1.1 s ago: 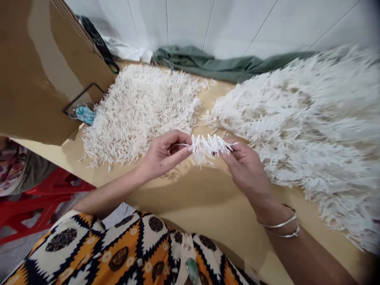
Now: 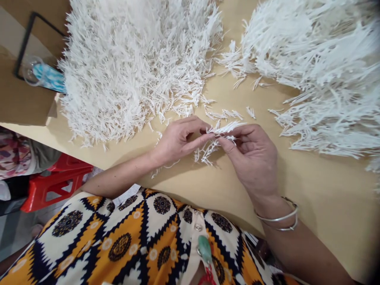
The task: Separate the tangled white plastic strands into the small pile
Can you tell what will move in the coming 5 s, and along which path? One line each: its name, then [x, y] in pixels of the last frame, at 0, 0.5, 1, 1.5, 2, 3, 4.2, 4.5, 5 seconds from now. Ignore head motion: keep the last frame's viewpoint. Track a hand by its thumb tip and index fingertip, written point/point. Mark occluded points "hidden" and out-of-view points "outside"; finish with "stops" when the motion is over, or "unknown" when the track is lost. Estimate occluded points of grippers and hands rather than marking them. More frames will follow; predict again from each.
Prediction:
branched white plastic strand: [213, 139] [205, 149] [209, 148] [208, 164] [203, 154] [206, 156] [207, 159] [205, 163] [206, 155]
left hand: [216, 137]/[209, 139] [212, 143]/[205, 145] [223, 149]/[218, 141] [221, 158]/[209, 159] [219, 145]/[209, 145] [216, 147]/[212, 147] [215, 147]/[208, 149] [213, 151]/[207, 155] [216, 142]/[209, 143]
right hand: [217, 139]/[225, 135] [210, 143]/[211, 140] [222, 136]/[227, 138] [246, 124]/[251, 127] [214, 144]/[215, 138] [227, 140]/[227, 139] [218, 146]/[218, 145] [238, 126]/[243, 127] [220, 140]/[218, 134]

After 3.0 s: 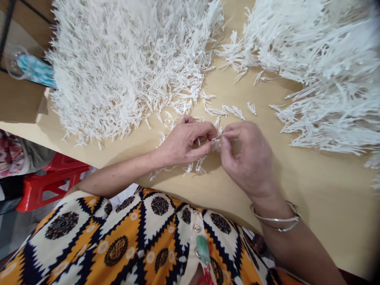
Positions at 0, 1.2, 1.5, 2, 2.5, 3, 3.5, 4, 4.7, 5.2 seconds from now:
branched white plastic strand: [205, 154] [207, 157] [204, 161] [206, 153] [207, 153] [206, 156] [204, 154] [203, 153] [205, 147] [205, 152]
left hand: [216, 145]/[211, 145] [214, 144]/[207, 146] [212, 149]/[206, 153] [215, 139]/[209, 140] [224, 139]/[214, 143] [217, 143]/[211, 146] [217, 144]/[208, 148] [218, 133]/[210, 137] [217, 141]/[199, 146] [217, 141]/[195, 147]
right hand: [227, 137]/[227, 136] [217, 143]/[218, 143] [239, 122]/[244, 123] [220, 137]/[218, 131] [223, 133]/[224, 131] [252, 122]/[256, 104] [239, 122]/[236, 121] [220, 138]/[220, 129] [227, 130]/[224, 134] [240, 128]/[238, 107]

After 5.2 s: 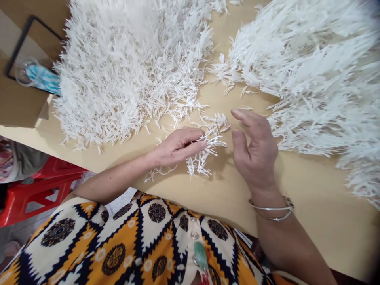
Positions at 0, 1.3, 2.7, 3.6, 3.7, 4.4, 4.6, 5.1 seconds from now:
branched white plastic strand: [202, 154] [206, 152] [200, 149] [209, 143] [210, 148] [210, 151] [211, 149] [208, 148]
left hand: [213, 144]/[193, 150] [215, 147]/[201, 152] [206, 128]/[201, 139] [215, 148]/[206, 119] [216, 149]/[203, 127] [214, 148]/[206, 144] [208, 143]/[201, 145] [209, 145]/[204, 147]
right hand: [232, 133]/[230, 115] [216, 144]/[211, 144] [222, 137]/[216, 121] [216, 141]/[216, 140] [215, 141]/[214, 142] [218, 140]/[215, 140] [216, 140]/[212, 140] [216, 140]/[210, 127]

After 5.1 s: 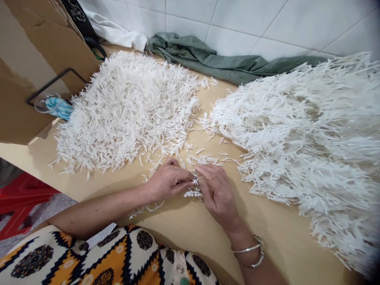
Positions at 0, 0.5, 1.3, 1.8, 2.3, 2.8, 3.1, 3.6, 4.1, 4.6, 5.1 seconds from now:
branched white plastic strand: [194, 187] [193, 187] [192, 183] [189, 179] [196, 174] [197, 186] [197, 184] [193, 189] [194, 192] [194, 188] [190, 189]
left hand: [195, 184]/[190, 184] [193, 181]/[190, 183] [194, 180]/[190, 180] [190, 172]/[187, 173] [193, 169]/[189, 169] [196, 180]/[195, 177] [195, 180]/[187, 159] [196, 180]/[191, 180] [193, 182]/[185, 185] [195, 182]/[194, 178] [196, 184]/[189, 182]
right hand: [200, 180]/[195, 169] [199, 180]/[194, 177] [196, 181]/[195, 180] [198, 183]/[196, 185] [215, 169]/[211, 158] [203, 181]/[200, 168] [206, 175]/[211, 174] [199, 183]/[203, 186] [214, 173]/[214, 170] [202, 181]/[204, 181] [230, 169]/[237, 172]

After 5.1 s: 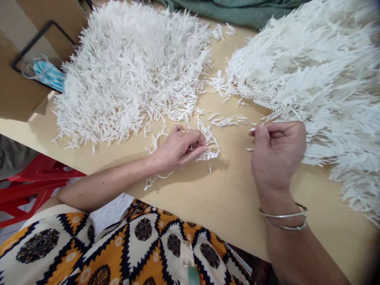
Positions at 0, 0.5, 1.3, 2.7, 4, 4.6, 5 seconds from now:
branched white plastic strand: [203, 154] [203, 147] [200, 141] [208, 147] [201, 142] [202, 144] [178, 150]
left hand: [210, 148]/[200, 149] [209, 139]/[200, 139] [203, 133]/[200, 136] [216, 147]/[202, 151] [210, 135]/[199, 141] [210, 136]/[200, 141] [193, 112]/[184, 125]
right hand: [252, 128]/[259, 131] [216, 147]/[212, 144] [233, 137]/[233, 121] [223, 139]/[225, 140] [224, 142]/[217, 148] [210, 147]/[211, 150] [214, 154]/[215, 161]

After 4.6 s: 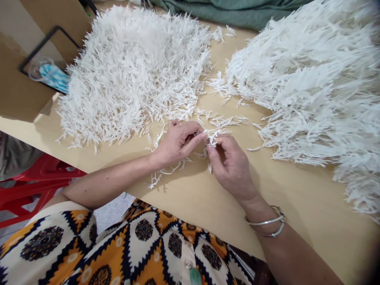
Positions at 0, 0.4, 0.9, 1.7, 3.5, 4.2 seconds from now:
branched white plastic strand: [202, 144] [178, 150] [177, 151] [166, 154] hidden hidden
small bunch of loose white plastic bits: [221, 123] [221, 123] [221, 123] [221, 123] [221, 123] [210, 118]
left hand: [209, 136]/[200, 141] [193, 113]/[184, 125] [197, 116]/[194, 128] [175, 98]/[184, 123] unknown
right hand: [209, 147]/[211, 150] [213, 154]/[214, 161] [184, 165]/[198, 135] [179, 179]/[175, 169] [194, 140]/[202, 118] [300, 130]/[284, 110]

